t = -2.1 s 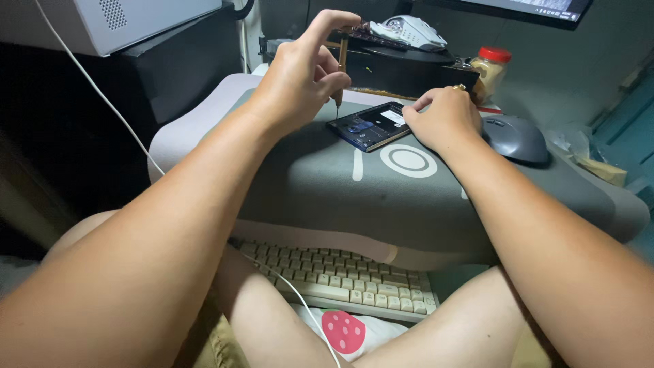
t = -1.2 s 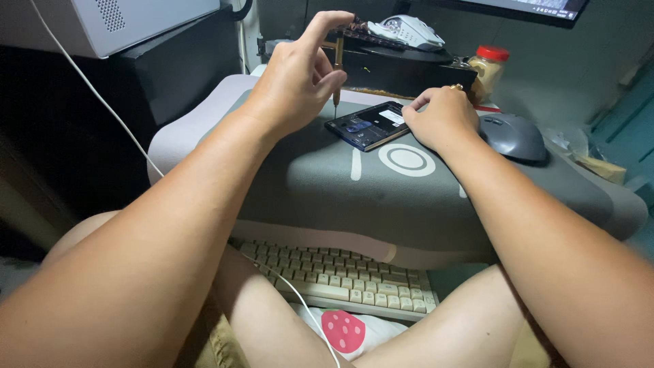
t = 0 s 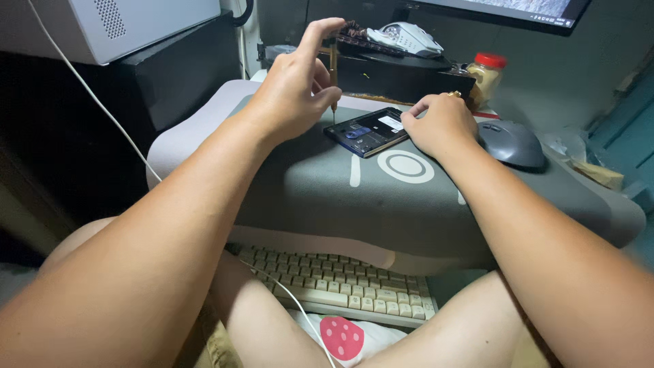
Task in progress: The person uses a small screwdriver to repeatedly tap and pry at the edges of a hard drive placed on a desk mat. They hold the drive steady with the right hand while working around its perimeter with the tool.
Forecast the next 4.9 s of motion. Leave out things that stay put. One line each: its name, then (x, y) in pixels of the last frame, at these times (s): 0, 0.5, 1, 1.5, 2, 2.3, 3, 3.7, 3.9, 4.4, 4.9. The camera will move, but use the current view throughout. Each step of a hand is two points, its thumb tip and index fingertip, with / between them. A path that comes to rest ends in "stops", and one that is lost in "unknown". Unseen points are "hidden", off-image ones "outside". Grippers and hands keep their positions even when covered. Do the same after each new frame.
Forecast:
small brass screwdriver: (333, 78) (257, 45) (249, 62) (316, 74) (336, 85) (344, 77) (380, 93) (385, 93) stops
left hand: (334, 95)/(345, 25) (268, 53)/(258, 39) (255, 54)/(235, 49) (327, 76)/(308, 24) (345, 86)/(335, 44) (351, 77)/(338, 34) (382, 97)/(390, 45) (384, 95)/(403, 42) (382, 94)/(403, 45) (390, 97)/(409, 41) (387, 99)/(403, 41)
right hand: (408, 114)/(407, 120) (408, 116)/(408, 121) (388, 116)/(383, 104) (385, 117)/(379, 115) stops

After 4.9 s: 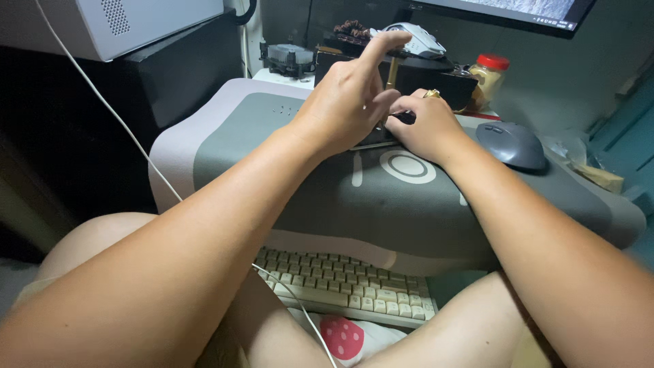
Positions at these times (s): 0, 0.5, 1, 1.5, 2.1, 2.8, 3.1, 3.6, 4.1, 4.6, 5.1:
small brass screwdriver: (390, 89) (385, 87) (302, 45) (249, 60) (242, 52) (334, 80) (341, 78) (353, 80) (352, 78) (349, 79) (327, 58)
left hand: (390, 99)/(407, 41) (397, 107)/(399, 35) (316, 47)/(293, 17) (252, 48)/(237, 46) (245, 31)/(229, 28) (341, 80)/(331, 38) (346, 83)/(344, 35) (341, 81)/(367, 32) (350, 83)/(364, 31) (346, 87)/(362, 32) (335, 68)/(325, 14)

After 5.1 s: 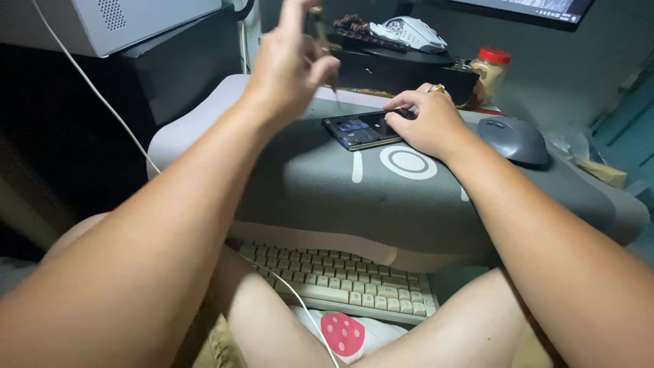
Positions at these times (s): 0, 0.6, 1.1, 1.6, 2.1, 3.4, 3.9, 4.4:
small brass screwdriver: (326, 53) (241, 58) (237, 41) (256, 48) (257, 46) (275, 58) (307, 70) (310, 72)
dark smartphone with back cover off: (369, 129) (369, 129) (369, 128) (382, 130) (397, 143) (374, 126) stops
left hand: (334, 64)/(323, 8) (245, 46)/(226, 43) (240, 22)/(222, 21) (259, 29)/(247, 22) (262, 35)/(245, 25) (282, 49)/(265, 41) (311, 66)/(294, 25) (313, 70)/(301, 28)
right hand: (388, 114)/(382, 109) (388, 115)/(383, 108) (369, 123)/(363, 113) (359, 136)/(392, 125) (376, 129)/(363, 113) (391, 114)/(406, 107) stops

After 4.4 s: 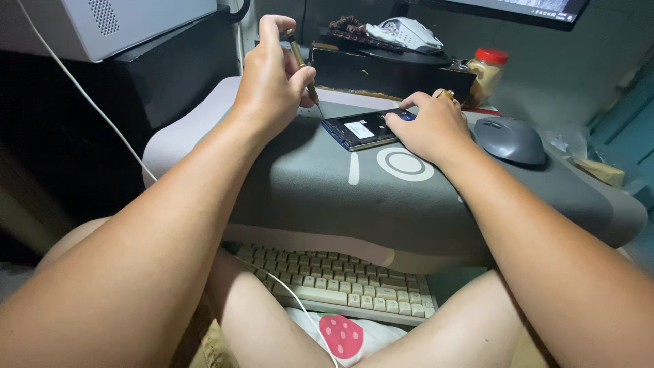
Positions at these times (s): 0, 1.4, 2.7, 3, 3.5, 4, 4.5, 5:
small brass screwdriver: (306, 75) (321, 71) (324, 71) (327, 72) (322, 72) (260, 63) (262, 65) (315, 87)
left hand: (309, 72)/(296, 31) (320, 82)/(327, 28) (325, 73)/(335, 28) (327, 75)/(341, 28) (325, 78)/(334, 29) (260, 53)/(248, 26) (258, 57)/(248, 25) (317, 79)/(305, 49)

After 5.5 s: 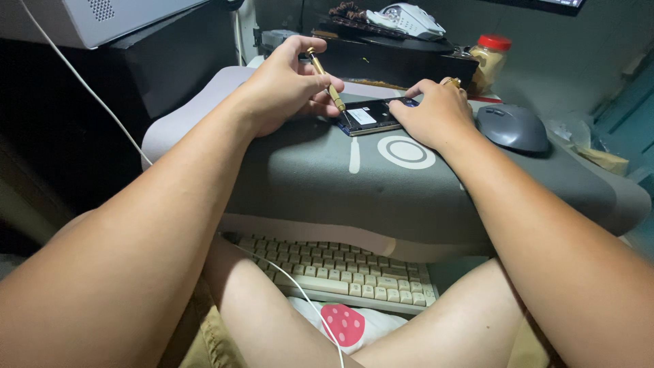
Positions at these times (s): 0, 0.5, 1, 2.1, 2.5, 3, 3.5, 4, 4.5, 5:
small brass screwdriver: (329, 86) (330, 87) (359, 75) (361, 74) (361, 75) (268, 42) (265, 60) (269, 58) (278, 53) (295, 66)
dark smartphone with back cover off: (372, 116) (372, 115) (373, 115) (373, 115) (373, 114) (373, 115) (372, 115) (372, 115) (396, 131) (397, 128)
left hand: (332, 77)/(324, 47) (331, 80)/(326, 47) (370, 68)/(389, 32) (374, 67)/(398, 23) (365, 82)/(396, 29) (275, 42)/outside (263, 62)/(251, 18) (264, 55)/(250, 13) (281, 54)/(255, 16) (301, 71)/(277, 32)
right hand: (391, 103)/(406, 96) (391, 102)/(405, 95) (390, 103)/(407, 96) (391, 102)/(406, 95) (392, 102)/(406, 96) (392, 103)/(406, 96) (391, 103)/(405, 96) (392, 103)/(404, 91) (367, 91)/(391, 86) (371, 134)/(360, 95)

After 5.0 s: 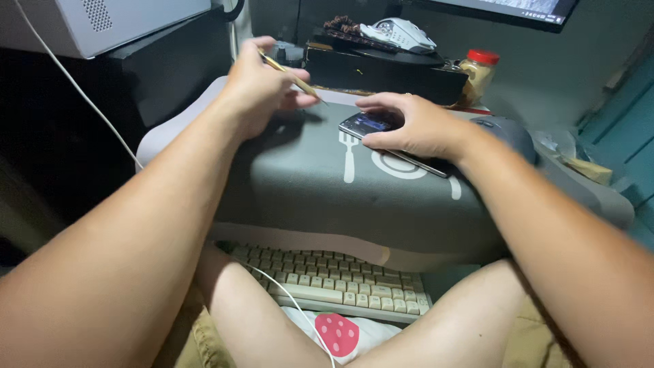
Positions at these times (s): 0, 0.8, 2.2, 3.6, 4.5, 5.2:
small brass screwdriver: (291, 77) (312, 96) (315, 92) (317, 91) (354, 77) (352, 78)
left hand: (297, 81)/(273, 44) (315, 99)/(294, 62) (312, 93)/(301, 53) (317, 89)/(307, 49) (353, 68)/(369, 32) (363, 75)/(368, 31)
right hand: (365, 144)/(354, 106) (361, 143)/(357, 113) (362, 143)/(356, 113) (361, 142)/(350, 117) stops

